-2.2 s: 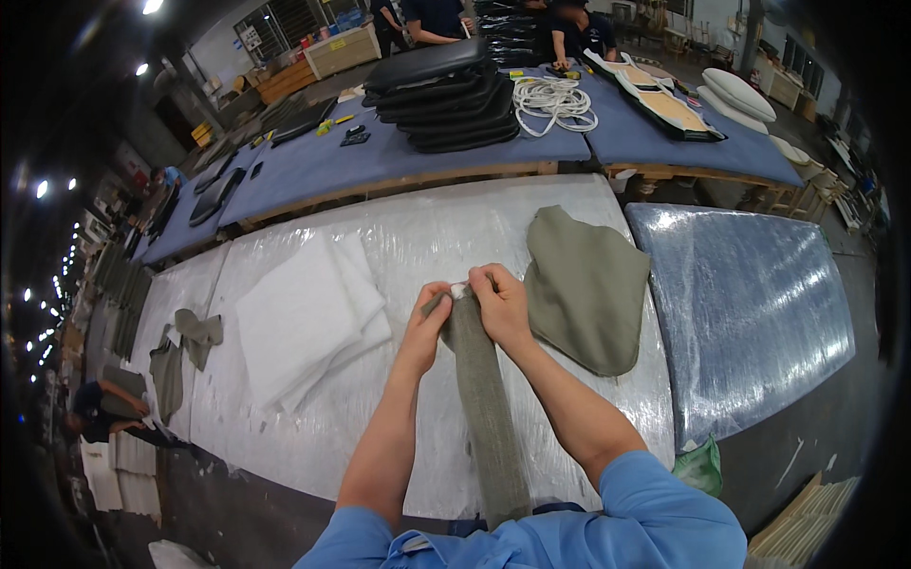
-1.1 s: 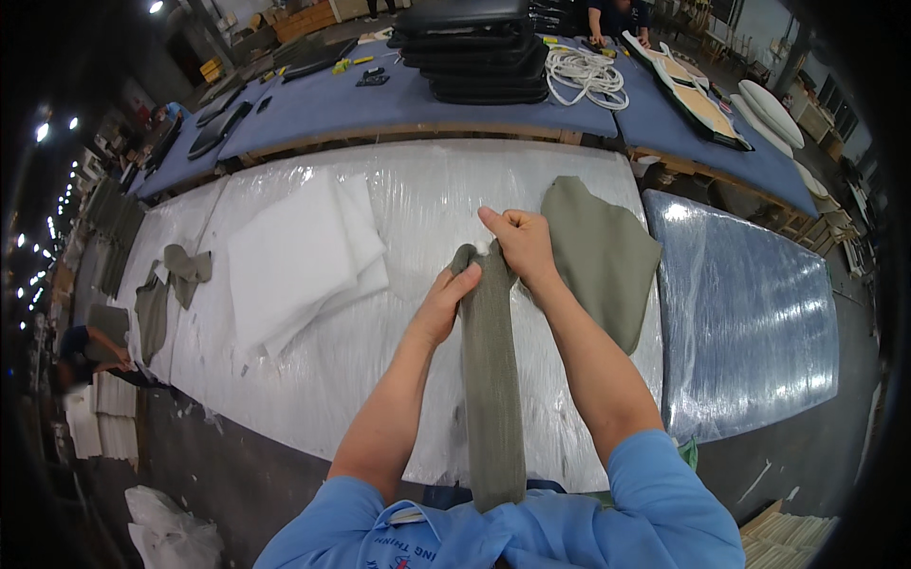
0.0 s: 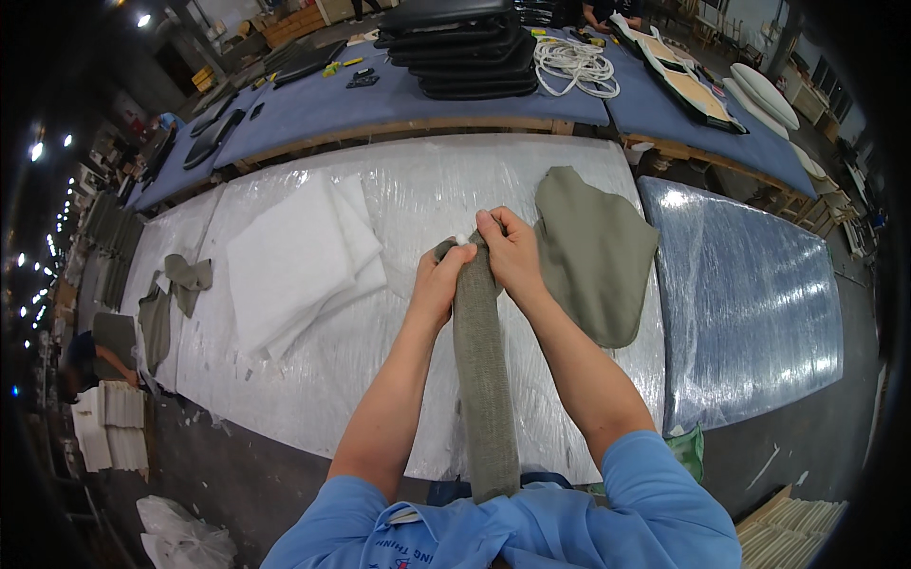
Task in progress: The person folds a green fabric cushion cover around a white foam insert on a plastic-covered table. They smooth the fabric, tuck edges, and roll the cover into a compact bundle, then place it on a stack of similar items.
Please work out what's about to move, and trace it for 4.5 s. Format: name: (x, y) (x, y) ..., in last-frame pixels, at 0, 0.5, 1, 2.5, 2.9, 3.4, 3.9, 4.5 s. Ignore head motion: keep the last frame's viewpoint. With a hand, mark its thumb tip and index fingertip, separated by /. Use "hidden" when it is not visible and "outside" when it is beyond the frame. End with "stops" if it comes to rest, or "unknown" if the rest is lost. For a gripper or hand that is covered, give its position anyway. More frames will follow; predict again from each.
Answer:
green fabric-covered cushion: (483, 370) (481, 371) (480, 357) (484, 361) (469, 350) (456, 313) (466, 333) (449, 305)
left hand: (467, 245)/(474, 254) (447, 232)/(469, 252) (429, 246)/(443, 259) (475, 241)/(481, 260) (456, 229)/(456, 246) (426, 186)/(435, 202) (451, 185)/(462, 198) (442, 197)/(448, 215)
right hand: (479, 212)/(479, 232) (444, 201)/(466, 226) (466, 216)/(453, 228) (438, 199)/(459, 219) (492, 202)/(491, 202) (482, 406)/(462, 397) (442, 271)/(448, 279) (435, 383)/(442, 372)

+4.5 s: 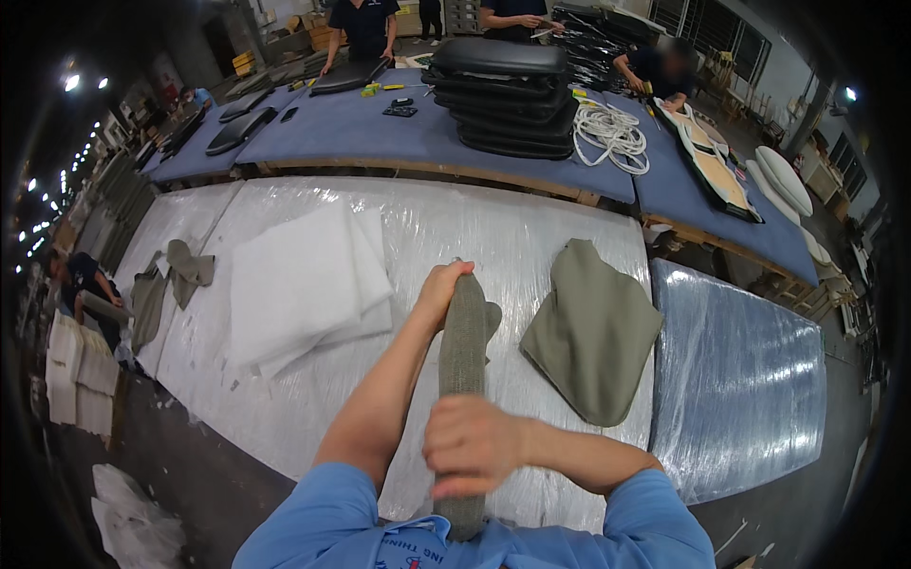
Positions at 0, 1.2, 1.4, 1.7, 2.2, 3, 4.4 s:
green fabric-covered cushion: (463, 377) (487, 366) (482, 369) (454, 387) (448, 374) (487, 384) (396, 456)
left hand: (470, 261)/(473, 279) (409, 297)/(393, 285) (514, 447)/(469, 381) (499, 443)/(425, 378) (470, 420)/(414, 358) (481, 406)/(436, 365) (348, 503)/(310, 481)
right hand: (441, 457)/(449, 446) (522, 439)/(576, 380) (502, 449)/(558, 390) (469, 464)/(493, 392) (488, 410)/(478, 375) (462, 348)/(476, 346) (356, 492)/(341, 460)

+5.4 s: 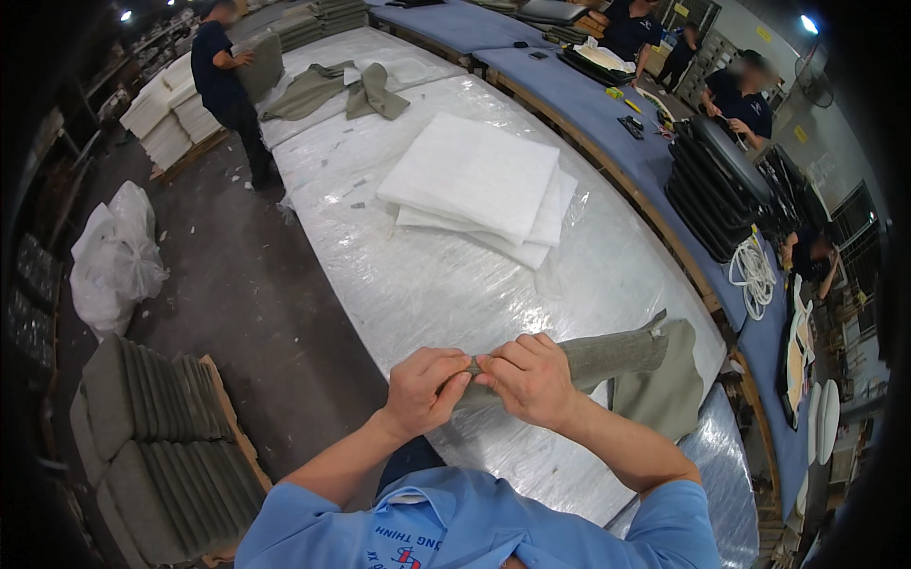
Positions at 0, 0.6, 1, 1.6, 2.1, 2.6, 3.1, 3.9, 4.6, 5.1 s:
green fabric-covered cushion: (572, 366) (576, 384) (575, 384) (576, 386) (559, 382) (556, 379) (552, 390) (552, 385) (557, 386) (561, 386)
left hand: (466, 375)/(467, 362) (466, 404)/(471, 387) (466, 412)/(468, 390) (464, 420)/(466, 394) (459, 409)/(463, 383) (486, 443)/(490, 404) (476, 465)/(484, 415) (471, 448)/(489, 397) (509, 451)/(506, 413) (510, 448)/(504, 414)
right hand: (482, 381)/(483, 363) (482, 410)/(488, 397) (480, 413)/(490, 400) (484, 413)/(489, 398) (507, 409)/(512, 383) (505, 432)/(511, 413) (500, 453)/(506, 434) (526, 431)/(530, 407) (523, 439)/(528, 418) (535, 442)/(542, 411)

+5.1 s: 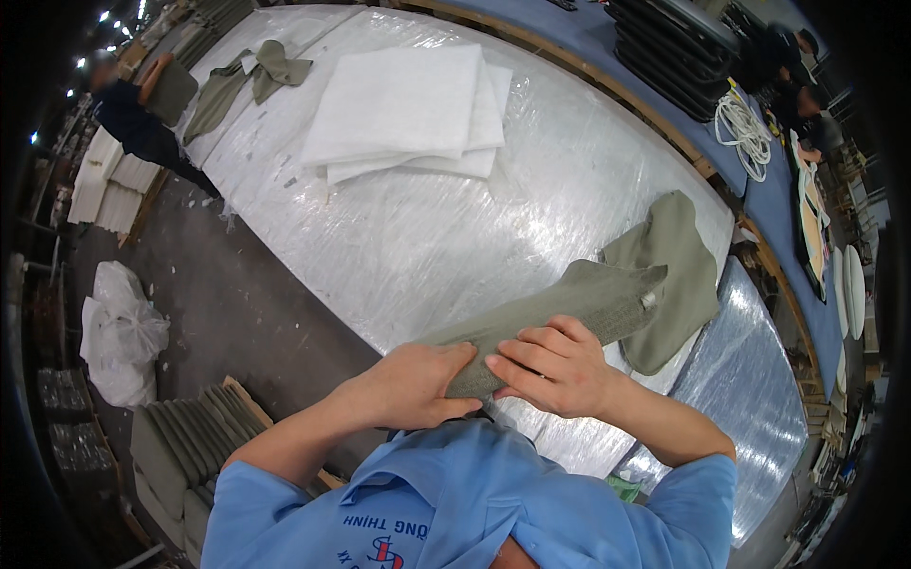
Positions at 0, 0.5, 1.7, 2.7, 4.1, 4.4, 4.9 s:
green fabric-covered cushion: (520, 321) (516, 323) (513, 334) (520, 341) (559, 339) (540, 359) (545, 335)
left hand: (476, 407)/(466, 366) (483, 415)/(485, 345) (478, 399)/(493, 328) (487, 406)/(499, 334) (526, 413)/(545, 342) (519, 396)/(522, 352) (500, 408)/(529, 337)
right hand: (501, 396)/(496, 361) (498, 391)/(496, 366) (511, 376)/(515, 354) (529, 383)/(529, 355) (552, 387)/(559, 371) (555, 389)/(561, 362) (553, 405)/(563, 368)

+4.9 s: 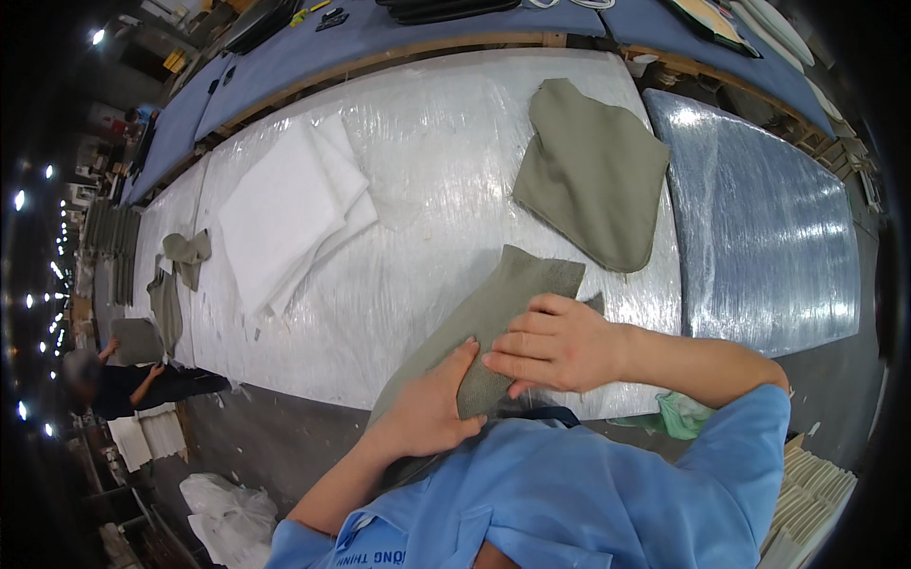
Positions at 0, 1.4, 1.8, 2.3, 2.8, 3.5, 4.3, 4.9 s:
green fabric-covered cushion: (470, 334) (498, 395) (515, 391) (508, 392) (507, 402) (508, 399) (508, 393) (497, 390)
left hand: (481, 418)/(468, 341) (482, 333)/(488, 314) (465, 318)/(480, 310) (429, 332)/(436, 327) (444, 373)/(437, 355) (434, 350)/(423, 333) (457, 367)/(439, 346) (427, 372)/(398, 357)
right hand: (514, 393)/(494, 358) (507, 393)/(490, 370) (480, 350)/(468, 333) (466, 335)/(460, 322) (462, 377)/(449, 355) (455, 363)/(443, 339) (490, 364)/(486, 323) (493, 324)/(494, 284)

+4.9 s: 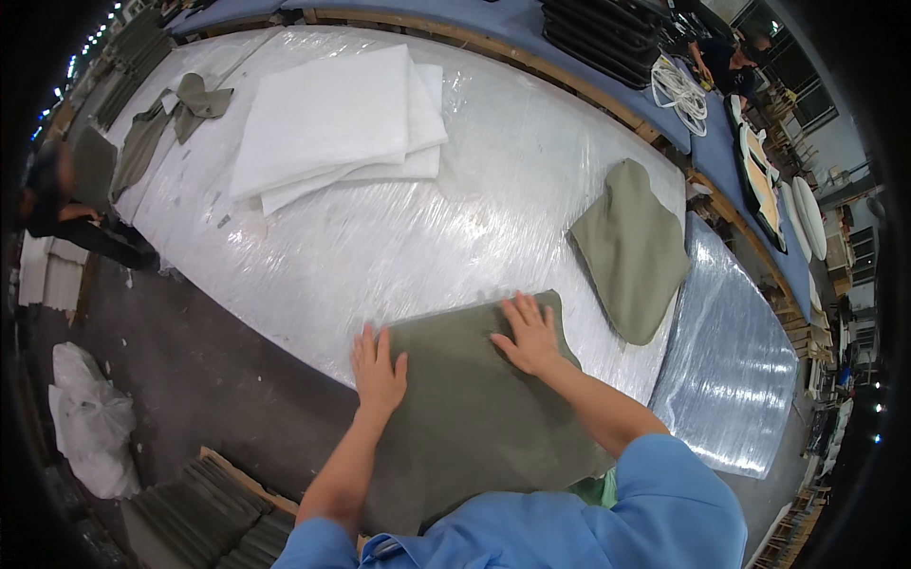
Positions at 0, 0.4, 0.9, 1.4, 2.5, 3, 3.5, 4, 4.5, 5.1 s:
green fabric-covered cushion: (473, 405) (476, 403) (493, 329) (515, 312) (633, 315) (661, 306) (636, 282) (613, 290) (574, 304) (541, 310)
left hand: (403, 356)/(380, 326) (387, 443)/(375, 426) (319, 320)/(330, 291) (351, 338)/(331, 274) (605, 376)/(619, 290) (621, 348)/(633, 259) (586, 370)/(626, 305) (548, 431)/(585, 409) (568, 376)/(603, 350) (621, 181)/(620, 196)
right hand: (497, 338)/(513, 301) (560, 390)/(568, 370) (677, 292)/(653, 270) (363, 369)/(357, 302) (641, 342)/(656, 312) (637, 371)/(647, 337) (649, 285)/(647, 263) (682, 193)/(661, 216) (686, 201)/(665, 226) (659, 217)/(624, 216)

